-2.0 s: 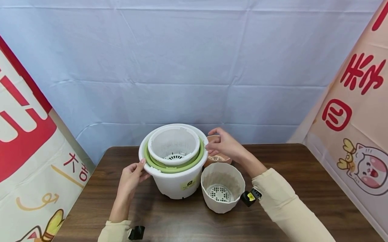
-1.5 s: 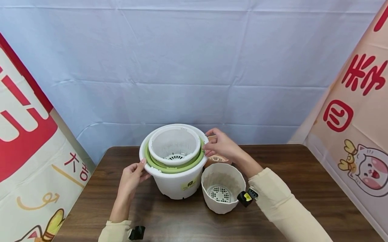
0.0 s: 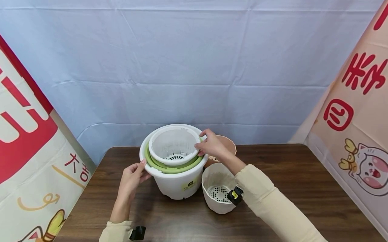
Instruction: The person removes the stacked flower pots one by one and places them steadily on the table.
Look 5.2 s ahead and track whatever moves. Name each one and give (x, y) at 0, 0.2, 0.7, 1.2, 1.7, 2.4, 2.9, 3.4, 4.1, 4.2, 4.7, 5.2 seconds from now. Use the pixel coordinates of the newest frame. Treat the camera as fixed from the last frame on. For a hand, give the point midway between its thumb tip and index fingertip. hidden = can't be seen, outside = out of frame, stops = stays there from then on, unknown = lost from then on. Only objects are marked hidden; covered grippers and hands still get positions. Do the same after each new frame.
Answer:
small white flower pot: (175, 147) (175, 147) (175, 147) (175, 147) (174, 147) (174, 147) (175, 146) (174, 146) (174, 141) (174, 140) (174, 138) (174, 134)
right hand: (201, 141) (201, 141) (201, 141) (202, 141) (202, 141) (202, 140) (203, 139) (202, 140) (202, 135) (203, 134) (205, 131) (207, 125)

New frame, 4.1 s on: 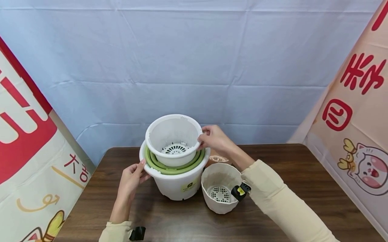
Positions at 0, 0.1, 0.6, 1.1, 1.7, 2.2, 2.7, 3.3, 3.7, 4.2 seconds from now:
small white flower pot: (174, 141) (174, 141) (174, 139) (174, 135) (182, 129) (194, 126) (212, 123) (232, 123) (245, 125) (257, 129)
right hand: (202, 135) (203, 134) (205, 131) (207, 125) (215, 120) (227, 117) (244, 115) (265, 115) (276, 118) (287, 122)

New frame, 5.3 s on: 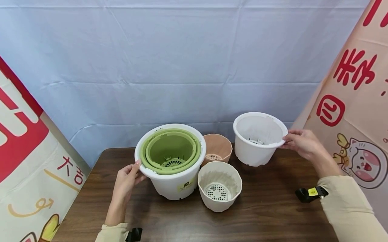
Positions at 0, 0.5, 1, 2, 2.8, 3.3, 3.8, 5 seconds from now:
small white flower pot: (259, 139) (256, 147) (255, 149) (252, 148) stops
right hand: (286, 134) (280, 143) (280, 147) (275, 148) (274, 148) (273, 145) (265, 143) (240, 138)

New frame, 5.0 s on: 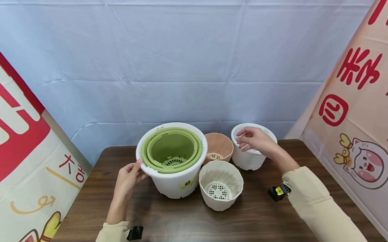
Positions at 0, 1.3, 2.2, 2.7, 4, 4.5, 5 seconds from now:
right hand: (242, 138) (216, 140) (207, 135) (205, 136) (201, 139) stops

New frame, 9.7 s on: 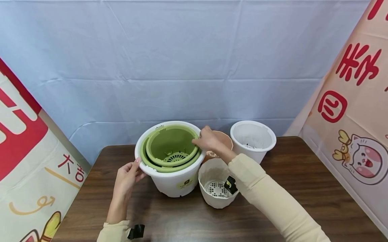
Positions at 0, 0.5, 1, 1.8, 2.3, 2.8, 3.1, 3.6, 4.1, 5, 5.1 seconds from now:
small green flower pot: (173, 147) (173, 145) (173, 143) (172, 142) (173, 140) (174, 137) (176, 135) (180, 131) (184, 127) (198, 121) (200, 120)
right hand: (201, 143) (203, 142) (203, 138) (201, 136) (202, 134) (203, 130) (205, 128) (210, 124) (215, 122) (230, 118) (231, 118)

